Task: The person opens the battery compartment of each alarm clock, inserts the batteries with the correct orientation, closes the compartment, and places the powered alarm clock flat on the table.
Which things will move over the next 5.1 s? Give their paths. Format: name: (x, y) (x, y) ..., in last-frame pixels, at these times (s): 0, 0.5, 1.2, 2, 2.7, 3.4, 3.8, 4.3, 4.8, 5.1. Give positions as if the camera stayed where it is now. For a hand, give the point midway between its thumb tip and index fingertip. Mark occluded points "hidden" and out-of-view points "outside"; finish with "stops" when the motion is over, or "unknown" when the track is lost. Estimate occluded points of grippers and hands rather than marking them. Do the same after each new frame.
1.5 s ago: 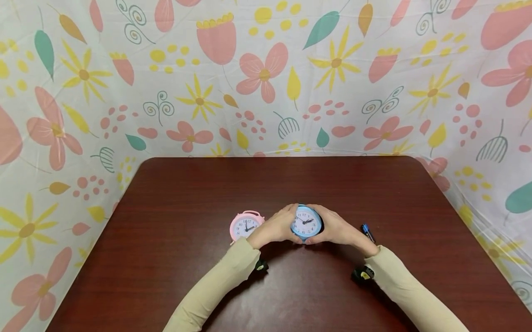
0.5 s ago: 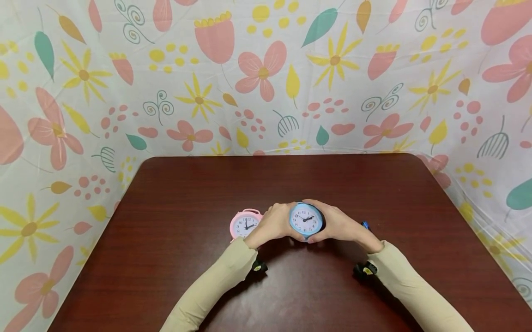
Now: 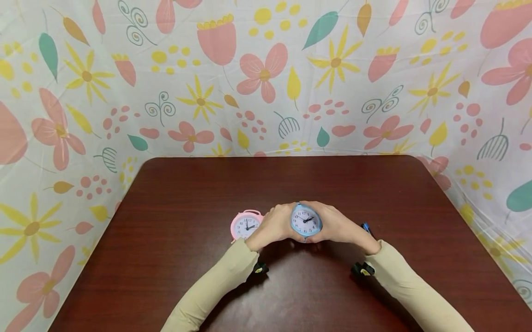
left hand: (315, 224) (313, 221) (309, 210) (306, 209) (307, 208) (306, 210) stops
right hand: (311, 221) (311, 219) (312, 217) (316, 211) (316, 207) (315, 210) (316, 209) (309, 211) stops

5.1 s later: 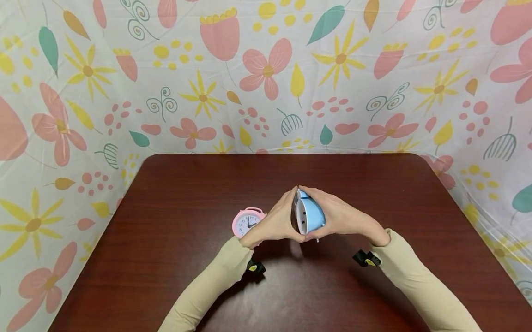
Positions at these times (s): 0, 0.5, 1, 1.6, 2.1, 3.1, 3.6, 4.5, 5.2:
white battery cover: hidden hidden (306, 218) (308, 220) (308, 225) (309, 227) stops
right hand: (310, 211) (315, 207) (319, 204) (320, 205) (317, 208) (316, 213) (316, 212) (316, 216) (315, 219)

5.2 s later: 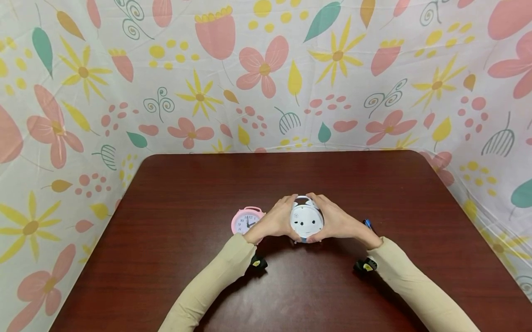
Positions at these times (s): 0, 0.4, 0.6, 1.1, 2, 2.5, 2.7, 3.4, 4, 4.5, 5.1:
right hand: (313, 217) (314, 218) (313, 218) (313, 217) (314, 207) (313, 218) (312, 225) (311, 224) (311, 225) (313, 228) (316, 231)

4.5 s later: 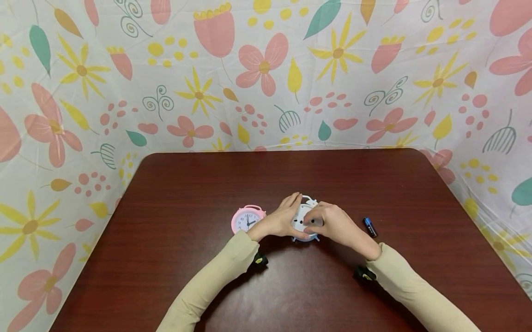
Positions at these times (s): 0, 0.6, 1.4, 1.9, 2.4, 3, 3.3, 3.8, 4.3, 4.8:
white battery cover: (306, 228) (304, 228) (303, 228) (303, 228) (303, 227) (304, 224) (304, 222) (307, 219) (320, 207) (327, 200)
right hand: (314, 227) (316, 230) (317, 233) (317, 233) (319, 232) (314, 228) (314, 227) (319, 221) (328, 207) (338, 201)

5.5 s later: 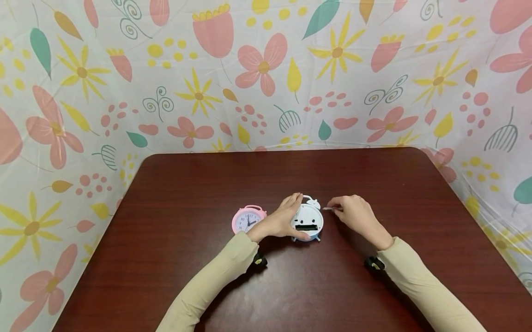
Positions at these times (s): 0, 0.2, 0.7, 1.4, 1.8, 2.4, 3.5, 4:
right hand: (341, 208) (341, 209) (340, 211) (340, 212) (340, 212) (344, 204) (368, 210) (374, 223)

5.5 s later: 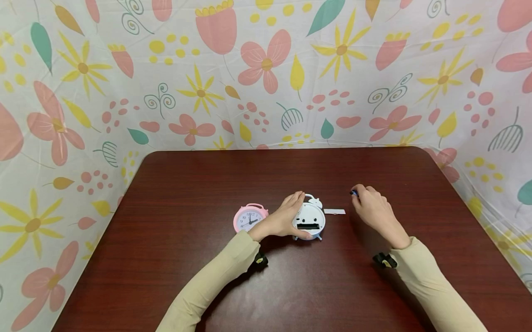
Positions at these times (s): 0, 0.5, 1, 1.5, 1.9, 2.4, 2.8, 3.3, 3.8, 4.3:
blue and black battery: (354, 194) (351, 191) (347, 190) (340, 193) (332, 195) (321, 203) (319, 209) (314, 219) (312, 225) (316, 223)
right hand: (363, 193) (358, 190) (353, 189) (345, 191) (338, 194) (329, 201) (326, 209) (321, 221) (318, 226) (317, 228)

